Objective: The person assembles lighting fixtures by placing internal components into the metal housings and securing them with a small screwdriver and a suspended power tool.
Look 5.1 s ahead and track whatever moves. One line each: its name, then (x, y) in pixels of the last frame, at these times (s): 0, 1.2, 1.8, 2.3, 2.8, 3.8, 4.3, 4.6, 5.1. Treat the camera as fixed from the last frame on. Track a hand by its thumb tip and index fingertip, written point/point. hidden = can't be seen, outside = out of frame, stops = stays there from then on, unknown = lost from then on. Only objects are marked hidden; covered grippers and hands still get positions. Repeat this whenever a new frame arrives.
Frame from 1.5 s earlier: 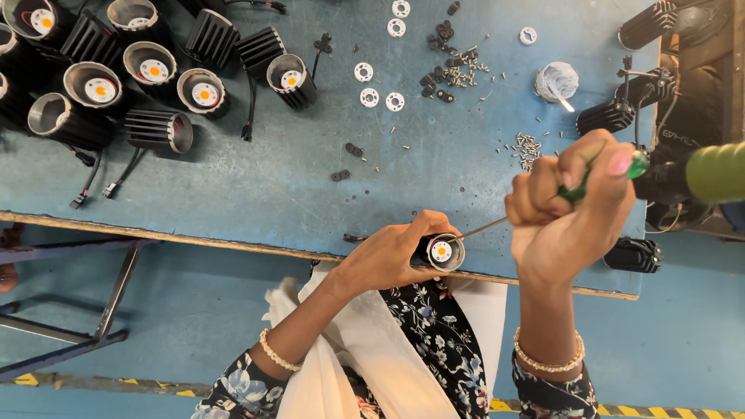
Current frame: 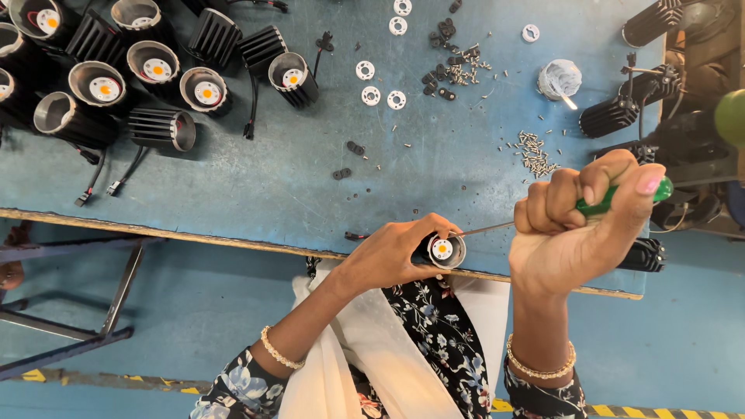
green-handled screwdriver: (570, 211) (578, 232) (634, 291) (587, 293) (608, 298) (527, 225) (520, 195) stops
left hand: (446, 273)/(443, 235) (412, 261)/(427, 245) (408, 263)/(425, 251) (407, 262)/(425, 250) (429, 262)/(430, 245) (454, 274)/(433, 229) (455, 271)/(428, 230) (455, 267)/(429, 229) (456, 276)/(428, 229)
right hand: (669, 185)/(592, 204) (657, 208)/(585, 225) outside/(648, 274) (670, 307)/(597, 285) (700, 343)/(640, 312) (556, 256)/(558, 244) (445, 283)/(464, 247) (432, 283)/(446, 253) (444, 276)/(443, 258)

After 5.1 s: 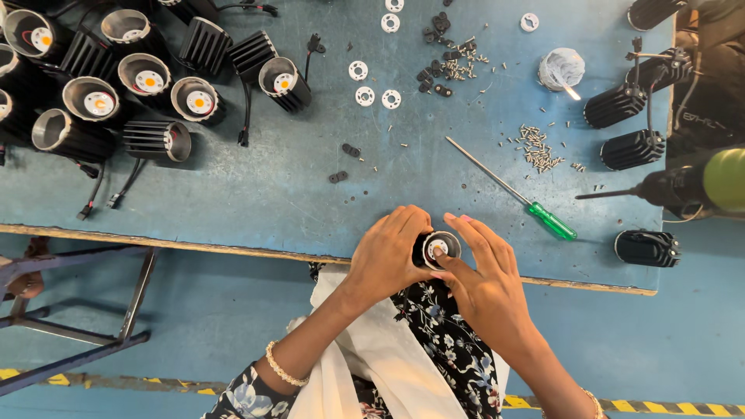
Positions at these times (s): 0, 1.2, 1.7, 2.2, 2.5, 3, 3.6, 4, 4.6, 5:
green electric screwdriver: (722, 182) (722, 182) (723, 184) (608, 289) (591, 267) (595, 252) (603, 251) (606, 248) stops
left hand: (454, 277)/(424, 230) (458, 279)/(428, 222) (443, 267)/(445, 220) (447, 265)/(441, 220) (446, 266)/(447, 219) stops
right hand: (442, 277)/(439, 259) (740, 166)/outside outside outside/(672, 250) outside/(640, 235) outside/(615, 247) outside/(611, 237) outside/(608, 234) outside/(602, 227) outside/(598, 230)

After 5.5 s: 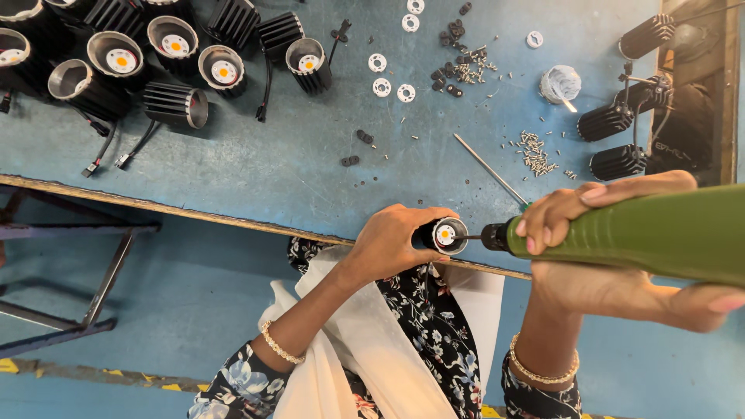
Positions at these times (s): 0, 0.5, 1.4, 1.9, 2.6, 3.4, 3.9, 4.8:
green electric screwdriver: (623, 233) (649, 234) outside stops
left hand: (447, 264)/(454, 217) (448, 262)/(455, 216) (447, 258)/(453, 215) (446, 259)/(451, 214) (450, 262)/(449, 213) (434, 259)/(442, 234) (440, 264)/(445, 240) (427, 264)/(441, 244)
right hand: outside/(603, 226) outside/(646, 224) (443, 266)/(451, 239) (449, 260)/(447, 241) (455, 261)/(446, 243) (448, 265)/(452, 244) (456, 262)/(448, 245) (448, 269)/(447, 254)

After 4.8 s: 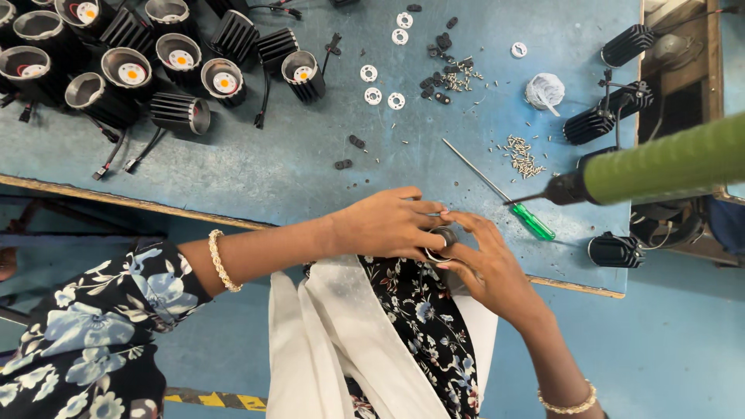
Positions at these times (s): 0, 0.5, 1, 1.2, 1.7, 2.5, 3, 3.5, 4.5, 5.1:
left hand: (423, 263)/(436, 244) (417, 261)/(438, 230) (399, 262)/(432, 241) (409, 264)/(434, 243) (407, 260)/(422, 251) (423, 261)/(413, 256) (417, 265)/(416, 258) (419, 264)/(431, 248) (421, 272)/(430, 249) (413, 265)/(426, 249)
right hand: (443, 268)/(442, 253) (439, 268)/(450, 234) (422, 267)/(449, 239) (421, 269)/(448, 239) (421, 275)/(440, 238) (434, 252)/(441, 237) (436, 253)/(443, 243) (435, 252)/(440, 243) stops

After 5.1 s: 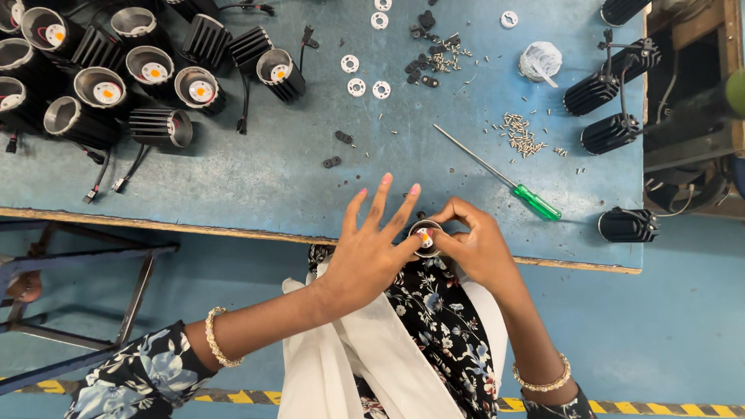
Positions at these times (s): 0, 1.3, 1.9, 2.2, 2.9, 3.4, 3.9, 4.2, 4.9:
black finned LED lamp housing: (425, 239) (429, 234) (429, 234) (429, 231) (422, 229) (432, 236) (430, 201) stops
left hand: (408, 253)/(419, 235) (417, 261)/(431, 232) (416, 257)/(429, 229) (416, 258)/(428, 230) (406, 254)/(411, 221) (382, 242)/(391, 202) (385, 143)/(384, 138) (434, 62)/(430, 57) (443, 48)/(446, 41)
right hand: (431, 232)/(437, 229) (433, 234)/(435, 228) (434, 232)/(436, 227) (432, 229)/(434, 227) (431, 247)/(427, 220) (428, 260)/(440, 217) (410, 220)/(444, 189) (429, 228)/(464, 191) (504, 215)/(524, 190)

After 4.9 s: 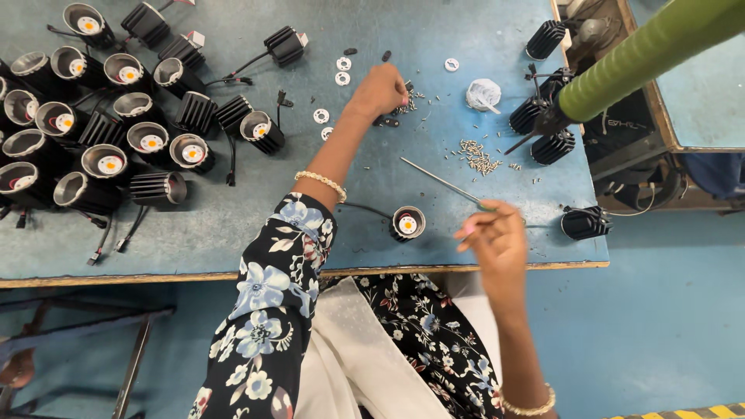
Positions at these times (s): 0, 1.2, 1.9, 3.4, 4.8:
green electric screwdriver: (634, 58) (649, 110) (639, 120) (605, 156) (599, 80)
black finned LED lamp housing: (407, 223) (407, 223) (407, 223) (408, 217) (419, 235)
small metal screw: hidden (456, 203) (458, 204) (471, 185) hidden
left hand: (404, 102)/(406, 96) (450, 212)/(439, 184) (460, 211)/(446, 179) (403, 242)/(404, 213) (425, 259)/(416, 219)
right hand: (471, 225)/(484, 202) outside/(645, 103) outside/(643, 115) (674, 155)/(583, 124) (434, 257)/(419, 239)

